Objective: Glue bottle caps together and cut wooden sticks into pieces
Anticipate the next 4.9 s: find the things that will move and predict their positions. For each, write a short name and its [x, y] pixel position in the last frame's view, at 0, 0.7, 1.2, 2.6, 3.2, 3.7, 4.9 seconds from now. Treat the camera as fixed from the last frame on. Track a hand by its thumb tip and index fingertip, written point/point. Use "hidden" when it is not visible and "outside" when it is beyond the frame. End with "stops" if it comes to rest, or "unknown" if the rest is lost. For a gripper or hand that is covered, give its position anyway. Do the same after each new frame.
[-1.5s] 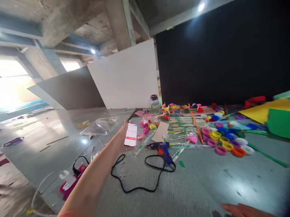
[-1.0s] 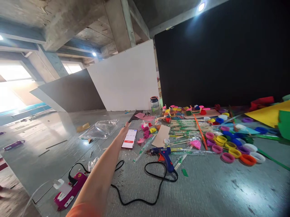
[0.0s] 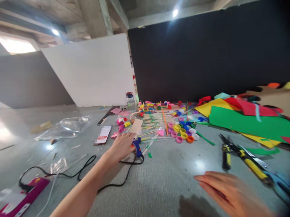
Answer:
pink bottle cap: [179, 139] [179, 139] [179, 139] [163, 147] [166, 146] [170, 149] [172, 150]
pink bottle cap: [174, 134] [174, 134] [174, 134] [173, 132] [177, 149] [178, 154] [179, 151]
left hand: [136, 147]/[138, 137] [143, 151]/[138, 147] [155, 154]/[151, 150] [169, 145]/[168, 145] [170, 144]/[169, 143] [171, 146]/[173, 145] [178, 153]/[176, 148]
right hand: [201, 185]/[192, 180] [181, 176]/[181, 181] [179, 141]/[180, 137] [173, 134]/[173, 133] [177, 150]/[176, 151] [178, 158]/[173, 150] [177, 154]/[175, 149]

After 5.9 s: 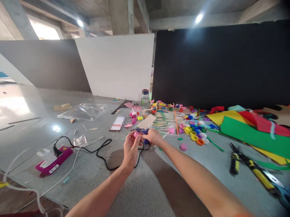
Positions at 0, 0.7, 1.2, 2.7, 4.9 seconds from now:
blue hot glue gun: [144, 133] [176, 134] [194, 142] [197, 141] [198, 144]
pink bottle cap: [136, 135] [147, 146] [157, 139] [62, 199] hidden
left hand: [140, 134]/[138, 133] [149, 148]/[148, 143] [164, 143]/[165, 139] [86, 192]/[86, 188] unknown
right hand: [142, 134]/[143, 132] [174, 139]/[174, 144] [197, 145]/[187, 151] [200, 145]/[201, 159] [202, 150]/[195, 157]

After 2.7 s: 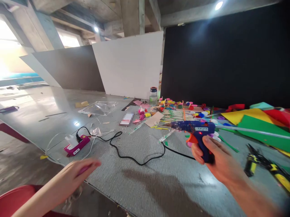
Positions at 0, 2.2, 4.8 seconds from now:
pink bottle cap: [83, 170] hidden [175, 147]
right hand: [201, 137]/[202, 150] [203, 141]/[196, 148] unknown

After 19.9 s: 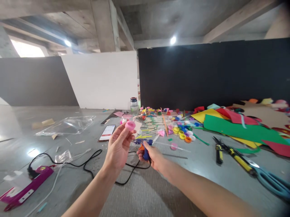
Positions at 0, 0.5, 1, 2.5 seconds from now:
blue hot glue gun: [146, 146] [143, 147] hidden [153, 144]
pink bottle cap: [130, 126] [126, 132] [147, 141] [179, 167]
pink bottle cap: [174, 146] [174, 146] [174, 144] [187, 174]
left hand: [130, 127]/[129, 123] [125, 133]/[125, 129] [147, 143]/[146, 138] [181, 172]/[178, 161]
right hand: [143, 141]/[138, 147] [141, 148]/[142, 152] [177, 147]/[179, 146] [188, 176]/[185, 163]

